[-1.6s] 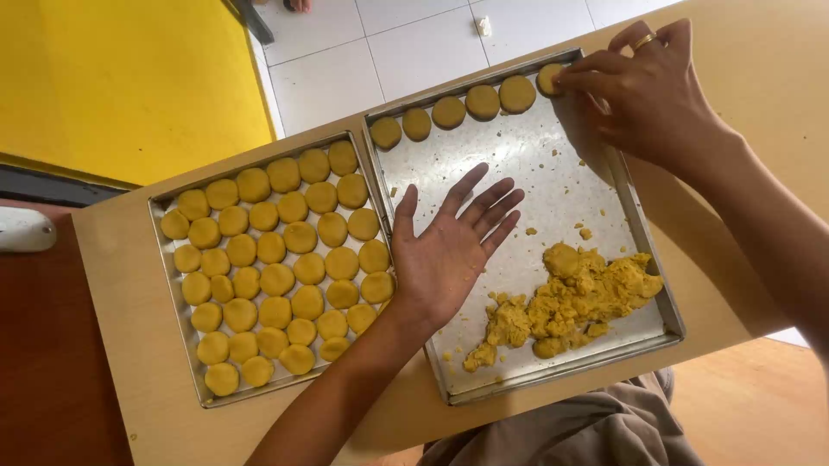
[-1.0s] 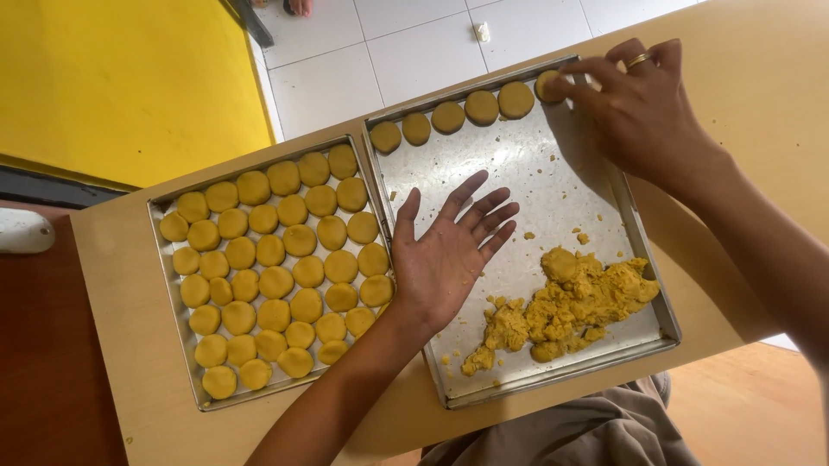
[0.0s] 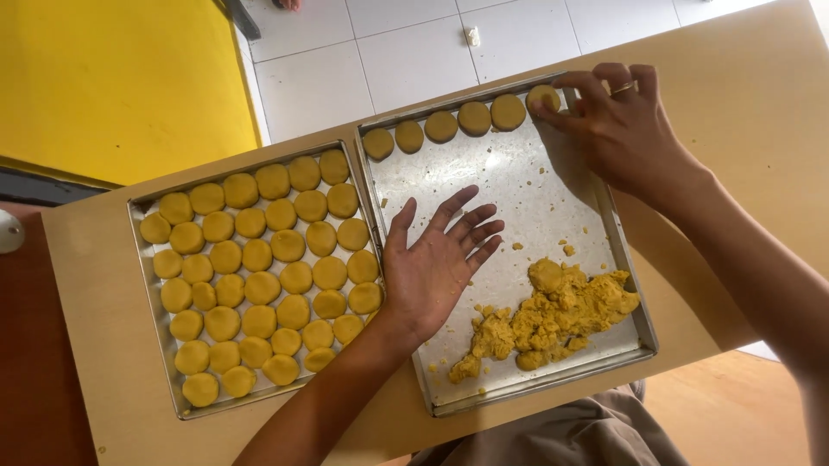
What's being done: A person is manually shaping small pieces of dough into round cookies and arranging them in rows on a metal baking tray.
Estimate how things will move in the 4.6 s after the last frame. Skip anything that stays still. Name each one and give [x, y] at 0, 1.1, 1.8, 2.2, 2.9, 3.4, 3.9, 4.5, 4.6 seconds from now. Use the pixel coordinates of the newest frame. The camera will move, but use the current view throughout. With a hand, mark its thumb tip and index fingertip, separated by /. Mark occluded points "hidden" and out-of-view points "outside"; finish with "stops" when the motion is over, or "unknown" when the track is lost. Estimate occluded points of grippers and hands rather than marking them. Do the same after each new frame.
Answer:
left hand: [414, 201]/[473, 190] [415, 203]/[472, 193] [407, 202]/[468, 190] [399, 198]/[458, 185] [388, 201]/[448, 176] [383, 258]/[436, 227] [403, 276]/[446, 247] [416, 272]/[454, 246] [417, 273]/[456, 247]
right hand: [591, 118]/[537, 105] [678, 213]/[692, 171] [711, 288]/[774, 242] [776, 290]/[775, 237] [769, 270]/[773, 241] [607, 314]/[583, 277] [591, 310]/[584, 280] [561, 290]/[545, 270] [560, 293]/[549, 275]

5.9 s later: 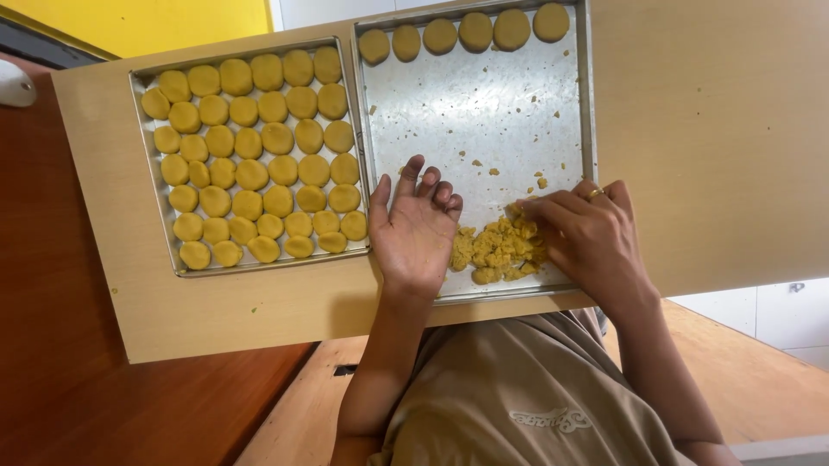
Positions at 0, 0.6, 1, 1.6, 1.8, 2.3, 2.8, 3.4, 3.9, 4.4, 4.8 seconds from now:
yellow cookie dough piece: hidden [552, 208] [461, 223] [441, 212] [441, 210] [451, 216] [459, 222] [476, 223] [464, 216] [442, 218] [443, 219]
left hand: [382, 180]/[416, 162] [391, 206]/[425, 173] [443, 185]/[485, 168] [398, 186]/[434, 158] [399, 185]/[435, 157] [411, 193]/[446, 166] [417, 197]/[456, 172] [443, 193]/[492, 169] [430, 185]/[475, 159] [405, 187]/[446, 163] [405, 190]/[445, 165]
right hand: [534, 216]/[526, 218] [543, 214]/[549, 199] [473, 245]/[455, 225] [513, 227]/[518, 215] [527, 225]/[528, 210] [525, 203]/[522, 195] [569, 204]/[546, 202] [490, 226]/[482, 216] [527, 223]/[515, 203] [550, 194]/[545, 178] [539, 213]/[540, 199]

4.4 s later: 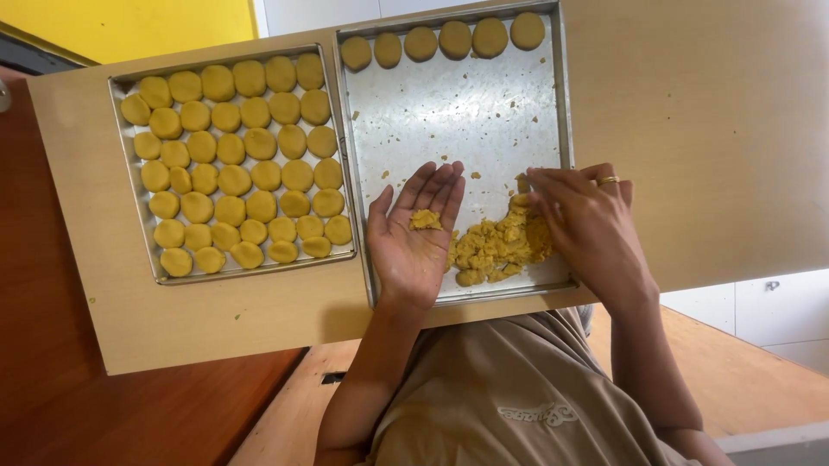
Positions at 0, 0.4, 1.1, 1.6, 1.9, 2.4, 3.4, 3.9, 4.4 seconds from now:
yellow cookie dough piece: [425, 220] [426, 222] [429, 221] [429, 219] [433, 218] [436, 219] [444, 220] [448, 221] [432, 214]
left hand: [388, 191]/[428, 166] [388, 193]/[428, 169] [390, 192]/[429, 168] [391, 189]/[428, 167] [394, 189]/[432, 166] [400, 189]/[439, 167] [422, 184]/[466, 164] [421, 178]/[476, 149] [398, 161]/[437, 140]
right hand: [530, 196]/[526, 180] [520, 215]/[521, 201] [517, 202]/[522, 196] [503, 205]/[514, 198] [513, 203]/[515, 198] [499, 218]/[495, 211] [443, 245]/[437, 225] [450, 244]/[444, 215] [508, 202]/[499, 175]

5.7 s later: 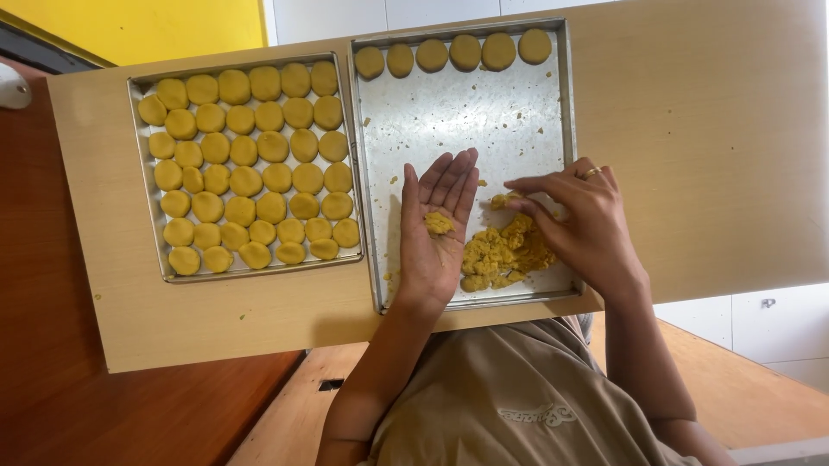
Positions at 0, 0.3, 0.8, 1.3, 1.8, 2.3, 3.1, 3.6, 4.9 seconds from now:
yellow cookie dough piece: [438, 224] [455, 226] [448, 220] [458, 225] [454, 217] hidden hidden hidden hidden
left hand: [405, 169]/[447, 155] [423, 177]/[470, 160] [421, 160]/[479, 148] [420, 165]/[497, 151] [420, 156]/[486, 138] [444, 179]/[499, 152] [458, 164]/[519, 150] [454, 152]/[522, 138] [443, 155]/[495, 147]
right hand: [507, 206]/[510, 186] [477, 228]/[474, 218] [461, 242]/[460, 231] [469, 233]/[456, 218] [460, 251]/[447, 221] [438, 254]/[420, 187] [438, 309]/[455, 160] [454, 341]/[404, 233] [483, 270]/[473, 118]

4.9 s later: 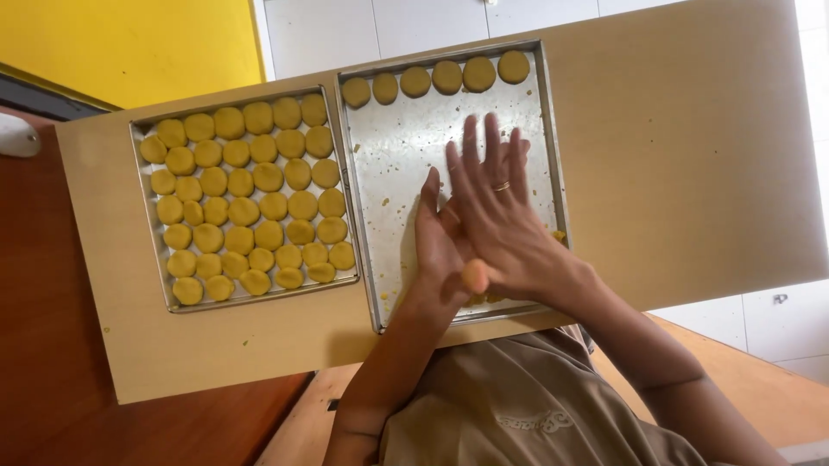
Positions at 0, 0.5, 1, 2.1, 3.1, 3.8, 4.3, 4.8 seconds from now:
yellow cookie dough piece: hidden hidden [454, 220] [412, 240] [360, 129] stops
small yellow dough lump: hidden hidden hidden hidden [483, 220] [485, 218] [486, 216] [459, 194]
left hand: [431, 177]/[483, 165] [398, 180]/[456, 144] [386, 172]/[460, 140] [307, 220]/[361, 148] [300, 247]/[332, 197] [306, 234]/[343, 197] [318, 232]/[351, 200] [321, 230]/[353, 199]
right hand: [470, 288]/[453, 144] [429, 301]/[408, 169] [534, 249]/[443, 122] [423, 230]/[419, 223] [357, 144]/[368, 118] [494, 226]/[474, 220] [506, 219]/[496, 215] [478, 198]/[465, 189]

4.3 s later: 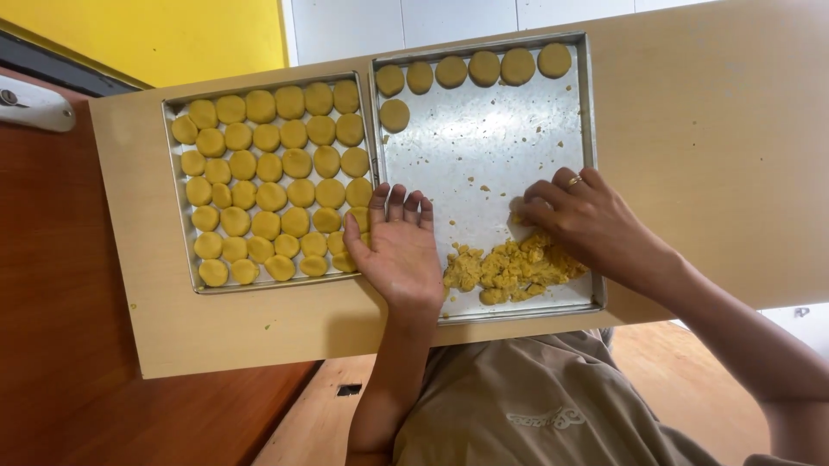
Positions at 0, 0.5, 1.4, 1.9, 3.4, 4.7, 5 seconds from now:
small yellow dough lump: [518, 214] [493, 190] hidden hidden [537, 223] [447, 237] [444, 235]
left hand: [346, 221]/[381, 190] [349, 219]/[382, 190] [363, 214]/[394, 188] [362, 218]/[393, 189] [434, 199]/[478, 184] [403, 201]/[442, 183] [400, 201]/[439, 182]
right hand: [537, 218]/[526, 213] [510, 195]/[497, 185] [535, 238]/[527, 236] [530, 265]/[533, 237] [551, 228]/[527, 212] [539, 260]/[531, 239] [547, 251]/[531, 244]

